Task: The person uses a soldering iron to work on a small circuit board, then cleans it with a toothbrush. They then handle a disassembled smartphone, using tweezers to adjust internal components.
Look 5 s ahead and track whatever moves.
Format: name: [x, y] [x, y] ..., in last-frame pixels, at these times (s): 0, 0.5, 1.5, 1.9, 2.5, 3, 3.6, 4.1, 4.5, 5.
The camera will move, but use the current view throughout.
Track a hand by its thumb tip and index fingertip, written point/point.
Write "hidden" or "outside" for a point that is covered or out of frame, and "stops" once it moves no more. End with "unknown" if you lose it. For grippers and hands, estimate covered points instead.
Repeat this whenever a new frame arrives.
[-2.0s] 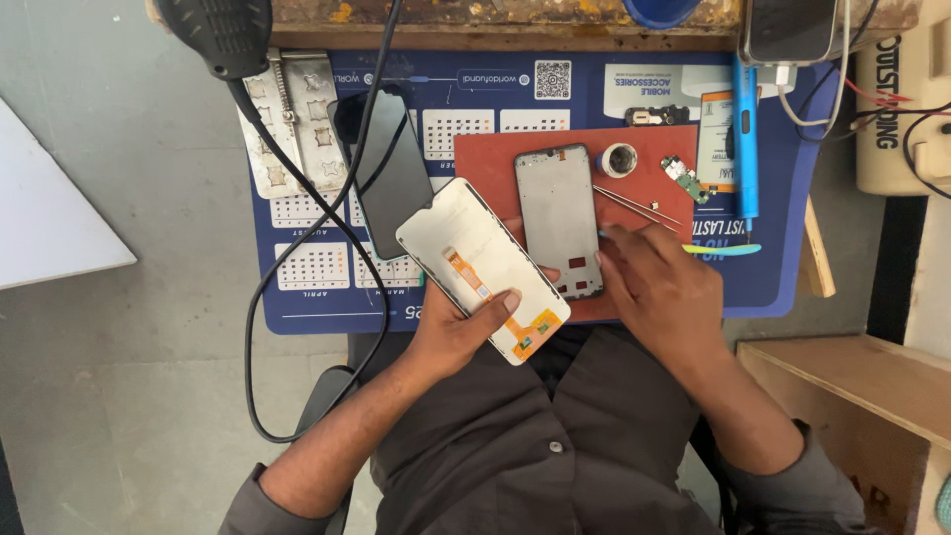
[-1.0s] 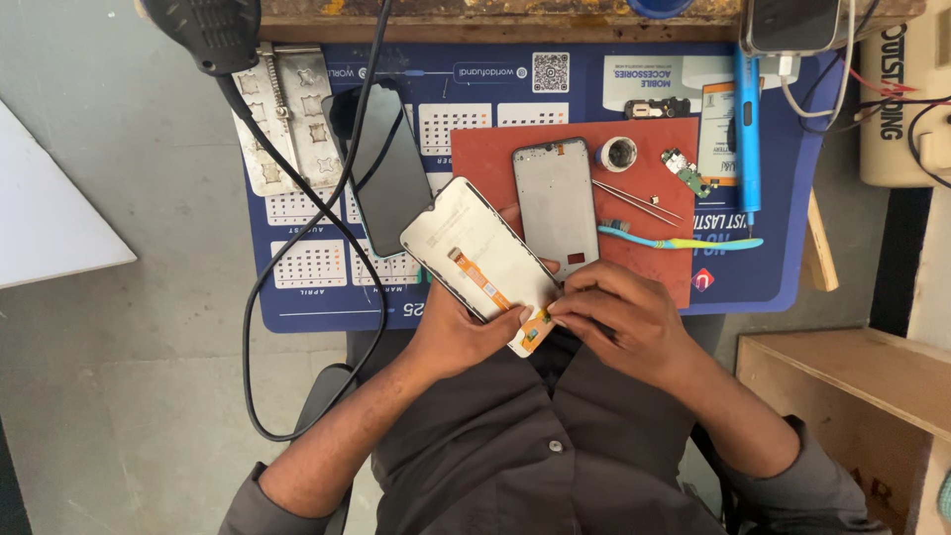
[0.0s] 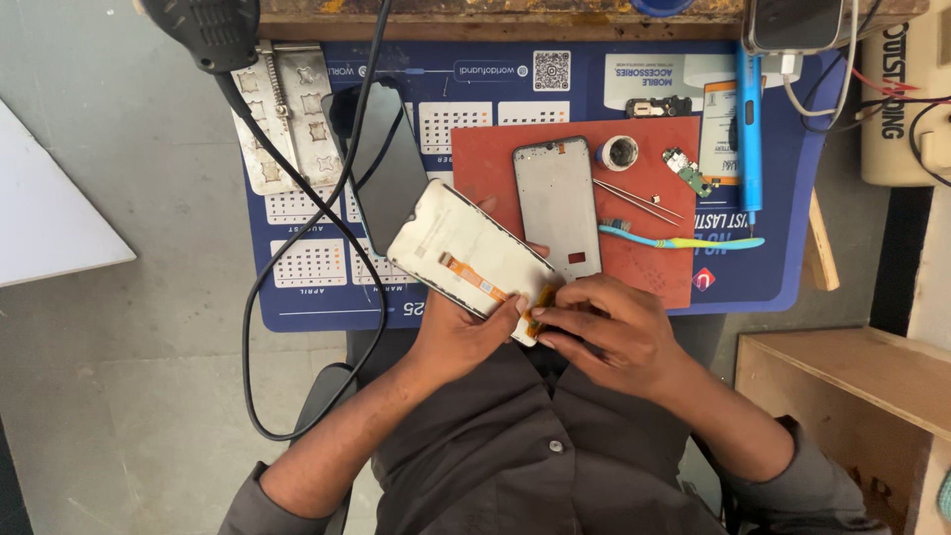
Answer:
phone display panel with orange flex cable: [475, 260] [476, 263] [466, 259] [495, 279] [518, 294] [521, 293] [509, 284] [485, 285] [448, 353] [452, 395]
metal tweezers: [637, 201] [637, 201] [637, 201] [637, 201] [637, 201] [637, 201] [643, 202] [703, 194] [820, 288] [683, 336]
left hand: [518, 298]/[505, 228] [522, 300]/[530, 273] [512, 288]/[481, 208] [533, 321]/[529, 232] [540, 342]/[551, 255] [543, 342]/[559, 262] [536, 367]/[513, 224] [522, 376]/[511, 214] [541, 384]/[470, 303] [529, 408]/[471, 369]
right hand: [544, 339]/[542, 313] [538, 337]/[541, 323] [550, 354]/[562, 345] [564, 325]/[571, 313] [555, 325]/[557, 270] [556, 332]/[556, 296] [657, 218]/[658, 193] [745, 212]/[739, 202] [740, 293]/[741, 281] [632, 350]/[643, 332]

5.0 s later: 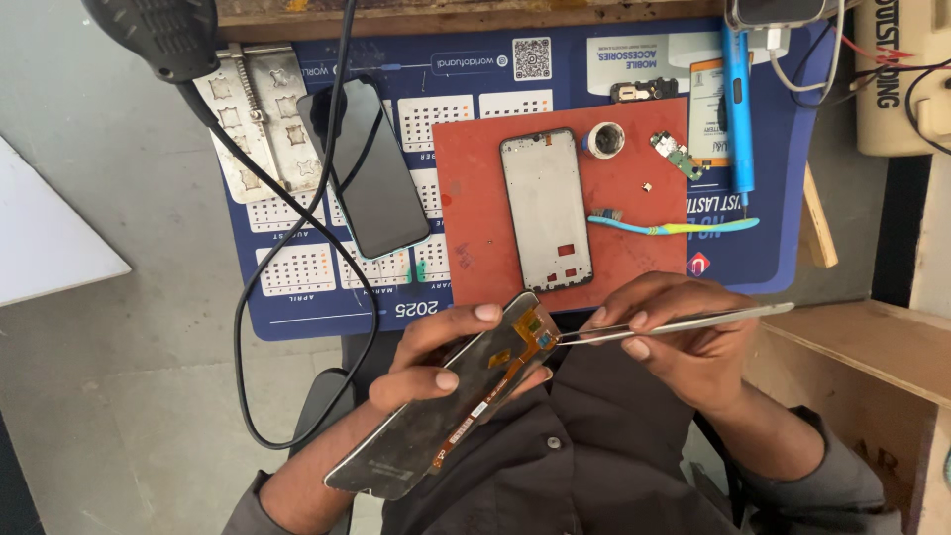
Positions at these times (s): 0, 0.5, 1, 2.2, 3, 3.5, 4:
left hand: [526, 405]/[462, 369] [530, 403]/[459, 369] [532, 402]/[461, 370] [517, 405]/[463, 367] [540, 386]/[459, 350] stops

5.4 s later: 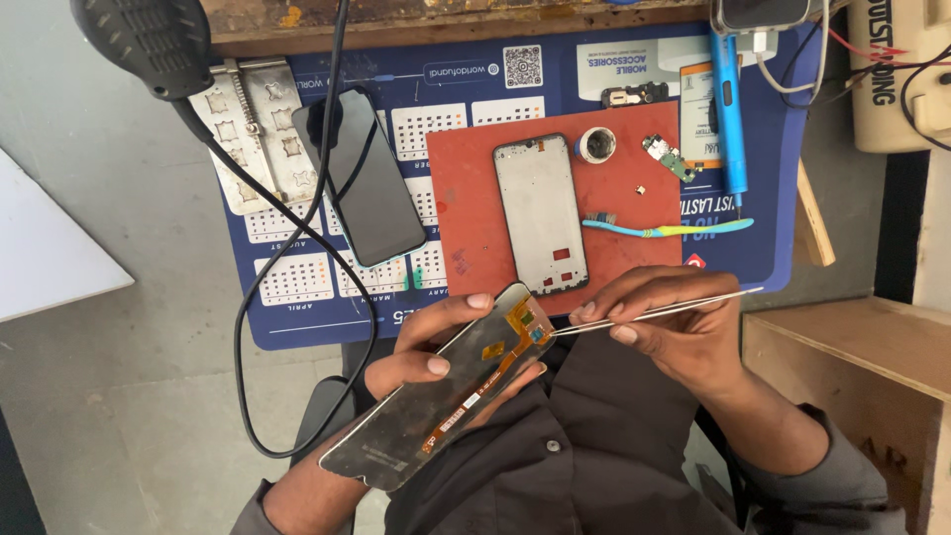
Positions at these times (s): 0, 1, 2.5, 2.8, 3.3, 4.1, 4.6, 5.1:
phone display panel with orange flex cable: [440, 388] [472, 428] [497, 523] [510, 466] [579, 426] [551, 408] [553, 387] [552, 381]
metal tweezers: [658, 311] [616, 403] [649, 410] [633, 365] [644, 356] [602, 387] [592, 382] [589, 358]
left hand: [534, 383]/[454, 350] [537, 388]/[489, 403] [538, 476]/[509, 523] [535, 454]/[524, 480] [579, 428]/[597, 344] [562, 405]/[571, 341] [556, 397]/[553, 325] [556, 391]/[548, 316]
right hand: [617, 327]/[615, 318] [568, 348]/[580, 332] [602, 404]/[606, 382] [581, 400]/[570, 381] [587, 381]/[587, 353] [571, 377]/[581, 362] [568, 370]/[569, 351] [564, 352]/[561, 336]

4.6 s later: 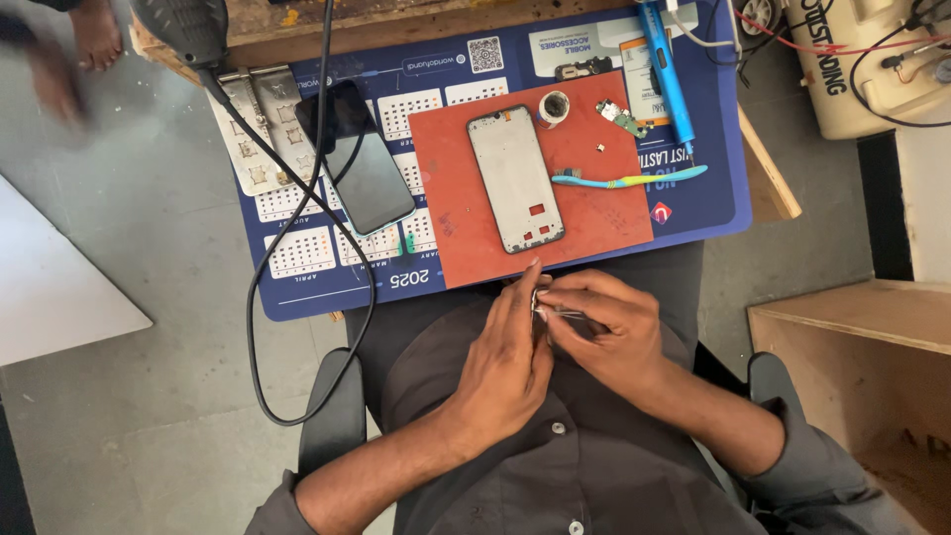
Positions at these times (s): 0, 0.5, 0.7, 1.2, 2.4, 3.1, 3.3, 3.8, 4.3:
metal tweezers: [572, 317] [570, 303] [570, 298] [568, 299] [564, 296] [544, 309] [536, 300] [547, 286] [553, 279]

